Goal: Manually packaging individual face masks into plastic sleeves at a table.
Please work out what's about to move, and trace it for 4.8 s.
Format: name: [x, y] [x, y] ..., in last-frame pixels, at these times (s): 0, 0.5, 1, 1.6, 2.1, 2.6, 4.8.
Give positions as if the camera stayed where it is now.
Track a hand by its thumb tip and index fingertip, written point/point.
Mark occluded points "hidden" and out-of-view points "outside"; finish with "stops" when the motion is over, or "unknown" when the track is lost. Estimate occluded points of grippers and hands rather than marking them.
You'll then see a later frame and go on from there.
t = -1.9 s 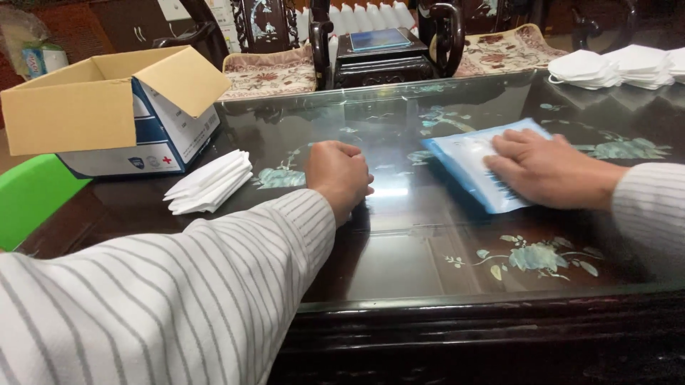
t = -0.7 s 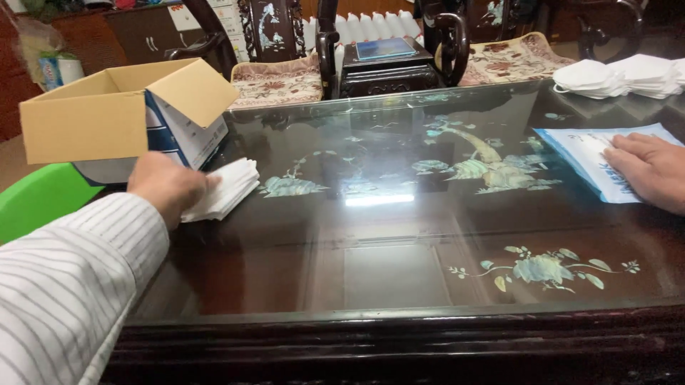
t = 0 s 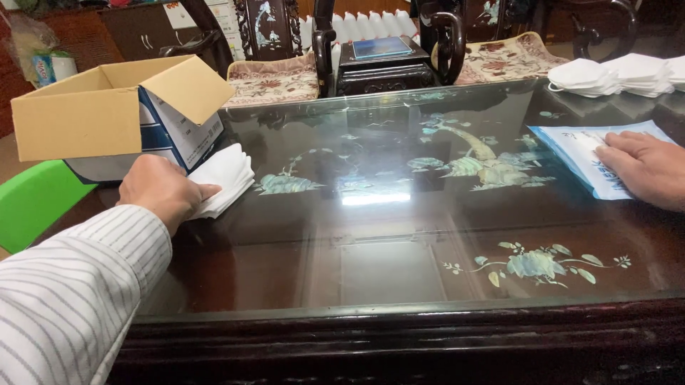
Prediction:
blue and white plastic mask sleeve: [599, 157] [599, 157] [599, 157] [599, 157] [599, 157] [599, 157] [467, 169]
white folded face mask: [222, 172] [217, 124] [412, 134] [406, 141] [418, 128] [413, 162] hidden
left hand: [223, 193]/[186, 194] [206, 139]/[207, 146] [389, 154]/[373, 153] [402, 158]/[399, 167] [407, 159]/[410, 163] [369, 125]/[395, 148] [446, 179]/[463, 164]
right hand: [599, 149]/[605, 139] [597, 147]/[604, 137] [591, 108]/[613, 102] [419, 157]/[417, 165] [426, 152]/[420, 159] [428, 153]/[429, 152] [466, 143]/[471, 126]

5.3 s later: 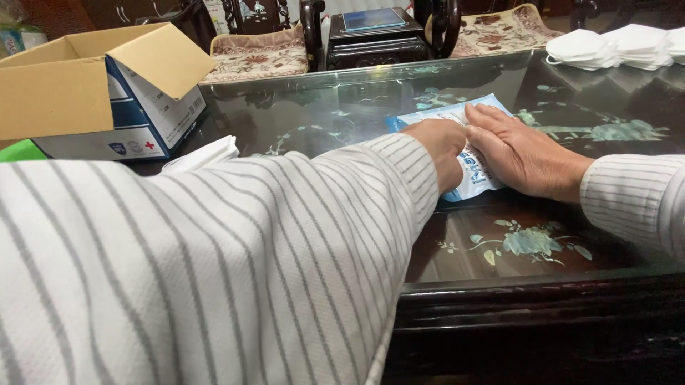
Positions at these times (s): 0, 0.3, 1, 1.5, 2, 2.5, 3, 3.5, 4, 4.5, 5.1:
blue and white plastic mask sleeve: [468, 150] [468, 151] [461, 148] [580, 126] [588, 114] stops
white folded face mask: [201, 152] [201, 152] [201, 152] [201, 152] [198, 154] [196, 156] [194, 154] [341, 54] [397, 106] stops
left hand: [442, 161]/[446, 165] [419, 178]/[424, 168] [387, 144]/[376, 139] [369, 146]/[368, 147] [275, 126]/[270, 119] [193, 179]/[161, 170] [188, 174]/[166, 169] [311, 80]/[309, 87] [369, 127]/[375, 137] [369, 120]/[369, 131] [394, 134]/[391, 141]
right hand: [472, 128]/[467, 108] [467, 132]/[464, 124] [451, 145]/[452, 147] [570, 124]/[582, 139] [576, 121]/[586, 109] [577, 121]/[584, 110] [575, 121]/[582, 110] [574, 120]/[587, 107] [580, 111]/[605, 100] [423, 97]/[416, 113] [422, 128]/[420, 132]

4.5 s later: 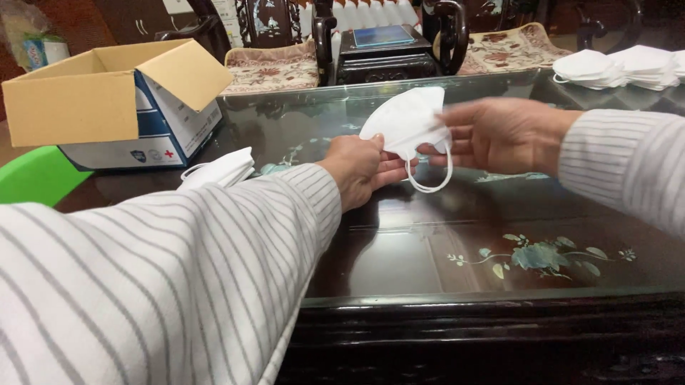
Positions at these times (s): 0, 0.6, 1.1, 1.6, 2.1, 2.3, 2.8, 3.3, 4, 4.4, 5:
blue and white plastic mask sleeve: [591, 133] [591, 133] [591, 133] [591, 133] [569, 136] [564, 135] [488, 136] [462, 169] [484, 163] [486, 159] [480, 164]
white folded face mask: [407, 120] [409, 120] [423, 136] [411, 152] [417, 155] [418, 155] [459, 150] [425, 162] hidden hidden hidden
left hand: [379, 133]/[377, 143] [402, 147]/[398, 153] [395, 146]/[397, 139] [396, 139]/[395, 146] [400, 152]/[396, 147] [400, 153]/[394, 146] [441, 140]/[446, 136] [415, 137]/[421, 146] [450, 178]/[453, 168] [456, 186]/[454, 192] [451, 189]/[449, 184]
right hand: [432, 112]/[424, 126] [429, 141]/[427, 145] [432, 131]/[420, 143] [448, 127]/[454, 126] [531, 149]/[562, 132] [551, 144]/[561, 153] [493, 126]/[498, 139] [453, 127]/[457, 144] [483, 134]/[486, 116] [484, 139]/[485, 120] [483, 148]/[475, 139]

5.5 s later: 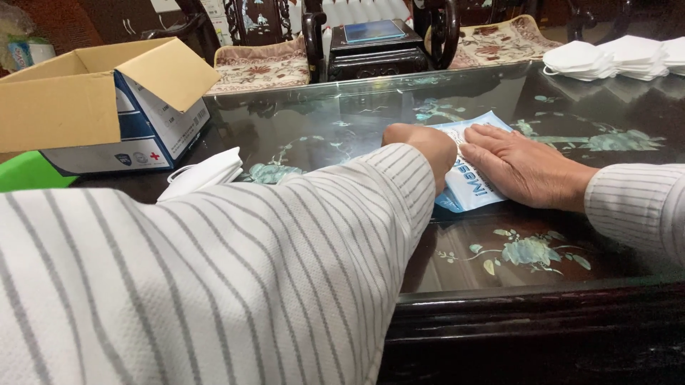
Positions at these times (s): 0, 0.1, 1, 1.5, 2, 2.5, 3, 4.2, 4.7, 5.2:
blue and white plastic mask sleeve: [462, 163] [463, 162] [572, 139] [582, 124] stops
white folded face mask: [201, 172] [201, 172] [201, 172] [201, 172] [201, 172] [201, 172] [201, 164] [399, 122] [401, 121] [408, 135]
left hand: [412, 187]/[409, 179] [396, 186]/[397, 183] [341, 157]/[344, 154] [342, 157]/[345, 155] [342, 156]/[346, 155] [203, 165]/[182, 161] [209, 186]/[169, 190] [378, 140]/[378, 145] [382, 127]/[384, 144] [396, 144]/[399, 153]
right hand: [462, 145]/[465, 163] [461, 145]/[471, 168] [582, 130]/[588, 138] [591, 126]/[597, 125] [590, 126]/[600, 147] [591, 127]/[595, 117] [589, 127]/[597, 116] [587, 121]/[621, 104] [412, 138]/[408, 144] [422, 139]/[419, 146]

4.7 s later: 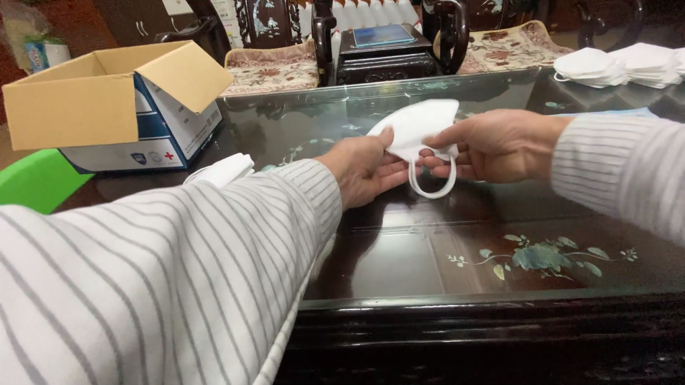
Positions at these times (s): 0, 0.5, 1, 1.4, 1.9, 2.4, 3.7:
blue and white plastic mask sleeve: [610, 113] [610, 113] [610, 113] [610, 113] [610, 113] [571, 134] [481, 162]
white folded face mask: [417, 125] [423, 138] [432, 138] [426, 153] [421, 154] [423, 153] hidden
left hand: [395, 131]/[396, 147] [408, 147]/[410, 157] [407, 148]/[411, 147] [407, 125]/[409, 141] [407, 149]/[408, 142] [407, 150]/[407, 144] [453, 174]/[452, 168]
right hand: [426, 142]/[421, 148] [435, 144]/[431, 150] [439, 128]/[429, 143] [434, 142]/[439, 143] [573, 117]/[585, 112] [571, 140]/[576, 149] [481, 122]/[491, 109]

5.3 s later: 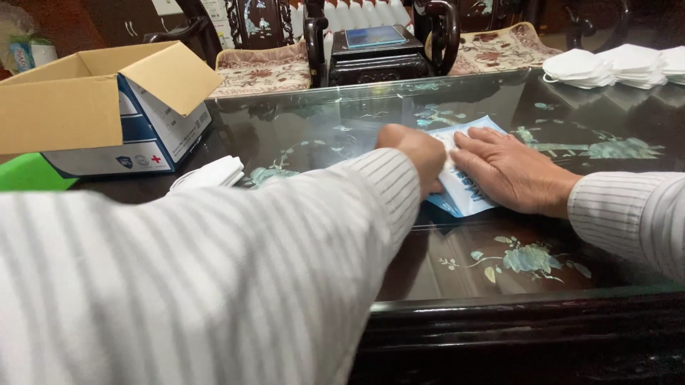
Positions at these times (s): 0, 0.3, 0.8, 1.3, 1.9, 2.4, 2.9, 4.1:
blue and white plastic mask sleeve: [462, 167] [453, 162] [573, 148] [583, 139] stops
white folded face mask: [208, 172] [208, 172] [208, 172] [208, 172] [205, 177] [220, 130] [414, 134] [403, 158]
left hand: [440, 165]/[423, 171] [364, 164]/[373, 175] [363, 162]/[374, 166] [361, 158]/[364, 157] [211, 195]/[168, 189] [219, 139]/[217, 135] [395, 115]/[398, 139] [356, 119]/[399, 136]
right hand: [454, 153]/[453, 134] [449, 160]/[451, 138] [572, 136]/[586, 148] [580, 136]/[584, 130] [580, 136]/[588, 124] [593, 111]/[632, 88] [426, 142]/[424, 149] [432, 144]/[434, 145]

